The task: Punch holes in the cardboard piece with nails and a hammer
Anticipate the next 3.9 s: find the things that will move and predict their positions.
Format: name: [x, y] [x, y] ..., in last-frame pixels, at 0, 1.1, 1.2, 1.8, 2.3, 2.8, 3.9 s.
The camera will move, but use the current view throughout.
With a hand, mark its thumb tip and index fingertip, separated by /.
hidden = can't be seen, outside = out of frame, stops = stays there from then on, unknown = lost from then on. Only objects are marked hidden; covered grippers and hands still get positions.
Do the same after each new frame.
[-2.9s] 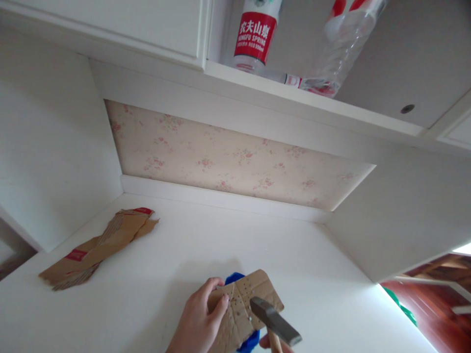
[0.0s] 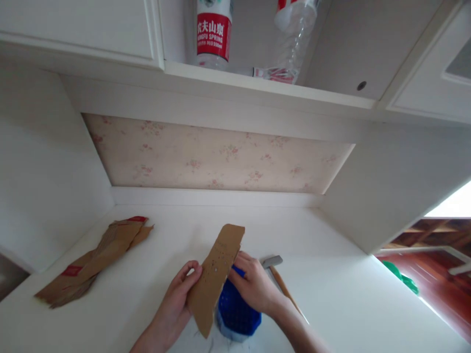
small perforated cardboard piece: [216, 277] [199, 281] [200, 281] [200, 277] [205, 278] [201, 275] [216, 251]
bunch of thin metal nails: hidden hidden hidden hidden hidden [212, 257] [186, 256]
left hand: [206, 269]/[200, 271] [199, 267]/[205, 265] [200, 271]/[206, 265] [201, 267]/[204, 262] [204, 269]/[203, 263] [203, 265]/[201, 265] [178, 263]/[181, 262]
right hand: [226, 267]/[220, 272] [203, 261]/[206, 265] [205, 261]/[206, 265] [208, 265]/[206, 268] [211, 261]/[212, 263] [198, 287]/[201, 270] [229, 254]/[224, 258]

